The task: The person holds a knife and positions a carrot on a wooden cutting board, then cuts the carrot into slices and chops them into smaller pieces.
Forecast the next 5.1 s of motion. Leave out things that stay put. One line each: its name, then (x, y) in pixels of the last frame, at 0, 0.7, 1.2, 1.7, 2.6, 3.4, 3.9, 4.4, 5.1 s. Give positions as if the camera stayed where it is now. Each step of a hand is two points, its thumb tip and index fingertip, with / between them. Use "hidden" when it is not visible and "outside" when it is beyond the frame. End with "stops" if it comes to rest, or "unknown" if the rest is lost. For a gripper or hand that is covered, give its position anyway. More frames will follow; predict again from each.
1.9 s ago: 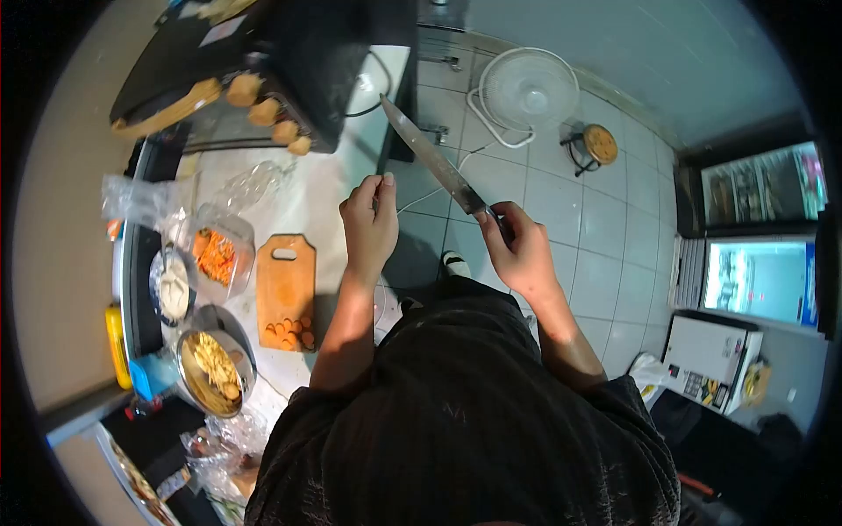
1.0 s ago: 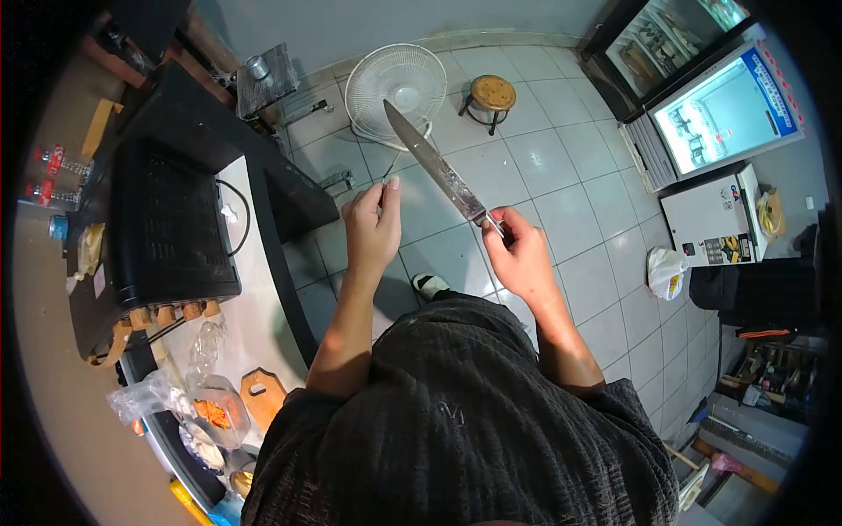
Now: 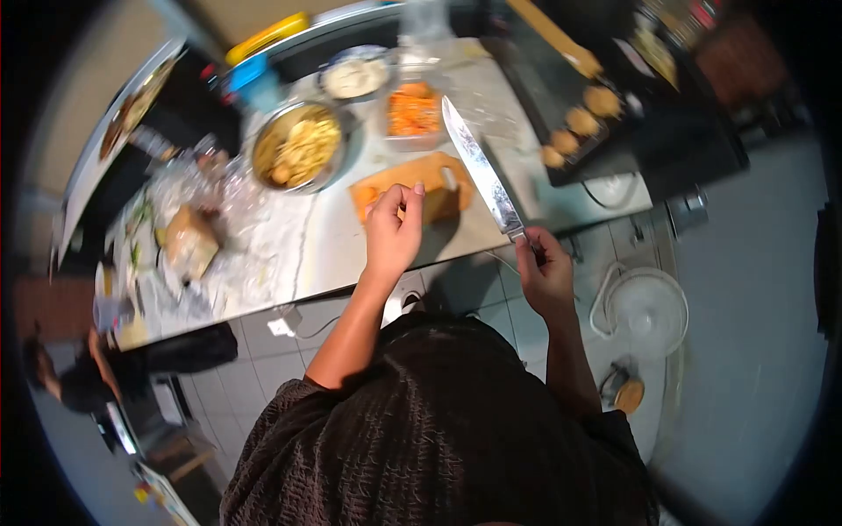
large kitchen knife: (484, 176) (298, 211) (297, 224) (289, 223) (296, 204) (295, 207) (298, 202) (319, 182) (357, 162)
left hand: (420, 185)/(414, 206) (275, 262)/(274, 268) (290, 273)/(288, 288) (280, 275)/(276, 281) (279, 253)/(275, 261) (278, 251)/(277, 258) (281, 245)/(279, 253) (296, 225)/(292, 232) (319, 200)/(314, 208)
right hand: (517, 237)/(516, 240) (353, 220)/(355, 224) (357, 224)/(360, 225) (349, 224)/(353, 224) (354, 211)/(360, 213) (352, 214)/(356, 212) (354, 209)/(360, 208) (375, 195)/(380, 195) (412, 183)/(413, 184)

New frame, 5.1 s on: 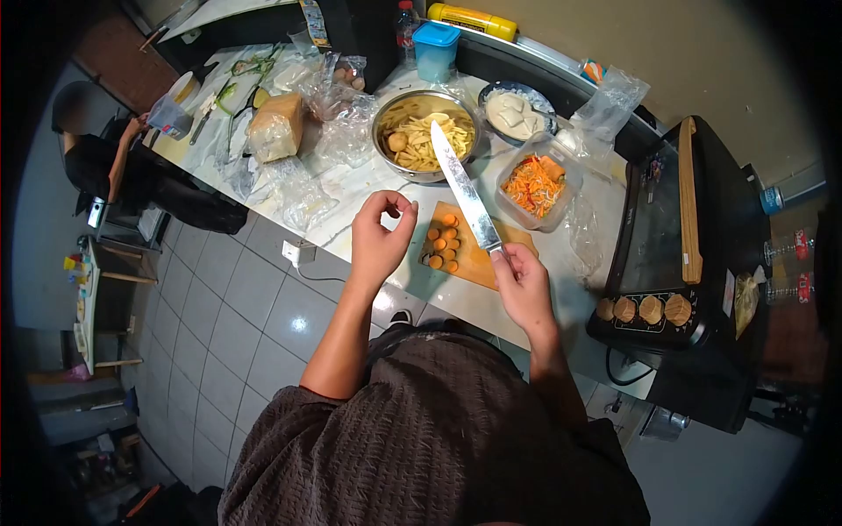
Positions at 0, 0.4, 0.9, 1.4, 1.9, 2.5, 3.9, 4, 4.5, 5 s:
large kitchen knife: (467, 197) (452, 210) (446, 214) (475, 216) (523, 236) (522, 234) (496, 260) stops
left hand: (415, 204)/(405, 207) (398, 228)/(391, 228) (397, 235)/(388, 240) (423, 228)/(414, 231) (449, 226)/(444, 214) (446, 220)/(440, 212) (476, 241)/(468, 239) (478, 240)/(471, 239) (485, 238)/(472, 241) (488, 235)/(473, 238)
right hand: (494, 252)/(494, 252) (483, 260)/(484, 259) (482, 264)/(483, 262) (502, 265)/(502, 266) (533, 284)/(534, 285) (535, 284)/(534, 284) (513, 295)/(512, 302) (511, 295)/(510, 302) stops

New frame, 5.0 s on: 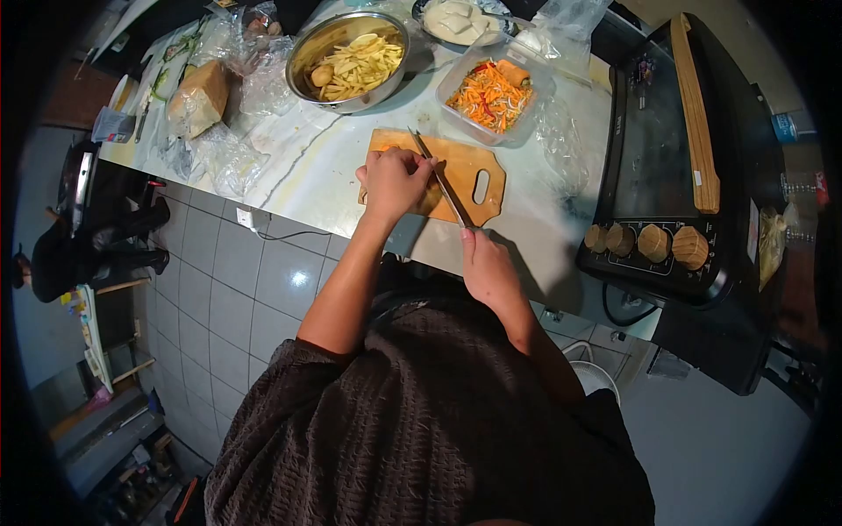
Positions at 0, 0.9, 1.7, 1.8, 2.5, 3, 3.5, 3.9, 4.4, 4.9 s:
large kitchen knife: (447, 191) (446, 194) (443, 190) (444, 193) (463, 193) (465, 200) (458, 197) (458, 196) (454, 196) (451, 188)
orange carrot slice: (432, 176) (432, 177) (430, 176) (432, 181) (441, 175) (446, 186) stops
left hand: (435, 158)/(420, 164) (432, 161)/(417, 167) (434, 159)/(418, 167) (429, 166)/(416, 171) (433, 183)/(427, 169) (443, 193)/(433, 182) (439, 186)/(429, 181) stops
right hand: (467, 227)/(470, 243) (456, 231)/(465, 245) (456, 227)/(464, 242) (458, 229)/(466, 243) (483, 239)/(486, 253) (481, 241)/(485, 254) (475, 241)/(479, 254) (471, 237)/(477, 252) (470, 235)/(477, 251) (467, 228)/(474, 245)

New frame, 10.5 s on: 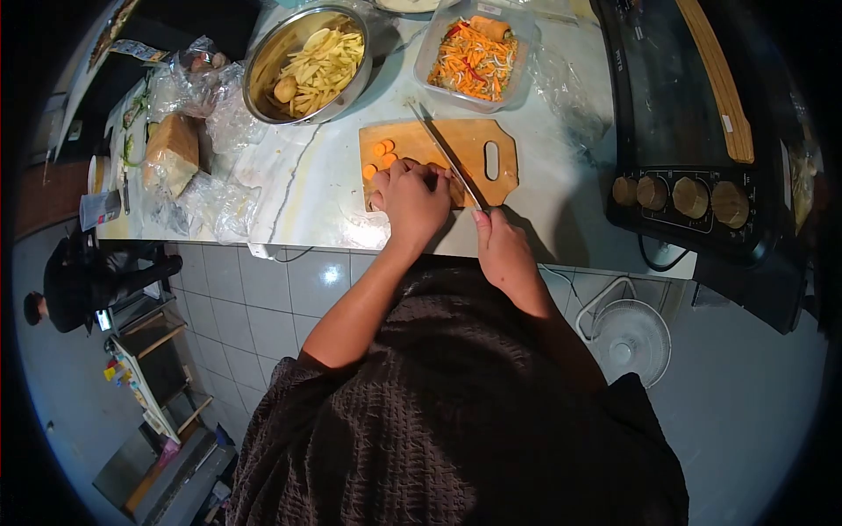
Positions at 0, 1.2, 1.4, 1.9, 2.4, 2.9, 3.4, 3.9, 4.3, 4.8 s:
orange carrot slice: (449, 172) (449, 174) (452, 174) (452, 172) (450, 173) (451, 173) (468, 169) stops
left hand: (443, 173)/(435, 176) (443, 173)/(436, 177) (445, 171)/(437, 174) (444, 172)/(437, 174) (443, 171)/(434, 176) (443, 171)/(435, 176) (427, 163)/(419, 167) (431, 170)/(427, 162) (453, 172)/(449, 164) (371, 146)/(364, 142)

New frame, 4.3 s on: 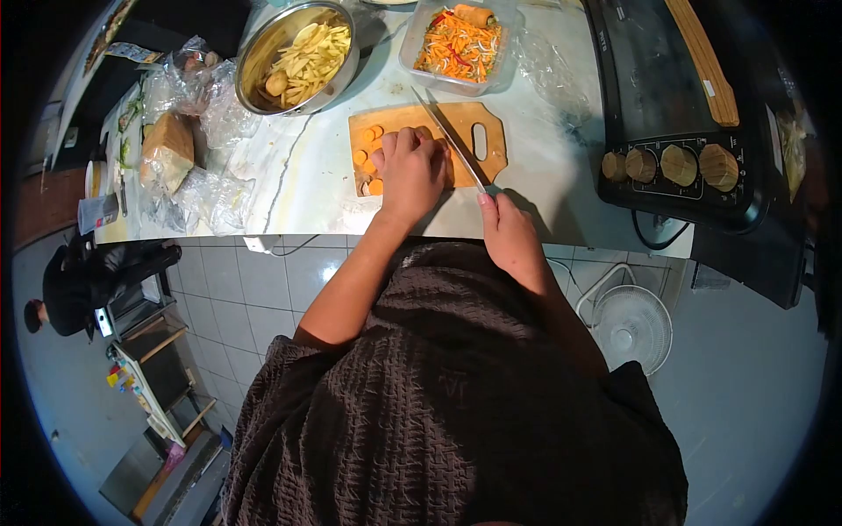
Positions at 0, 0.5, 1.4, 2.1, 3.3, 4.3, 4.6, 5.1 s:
large kitchen knife: (455, 149) (446, 147) (442, 153) (440, 164) (426, 154) (442, 157) (438, 150) (424, 151)
left hand: (442, 153)/(438, 146) (360, 131)/(353, 128) (421, 162)/(415, 156) stops
right hand: (484, 193)/(494, 206) (476, 193)/(485, 207) (468, 199)/(476, 207) (465, 209)/(476, 220) (449, 197)/(461, 207) (463, 200)/(477, 212) (459, 194)/(472, 208) (450, 194)/(461, 206)

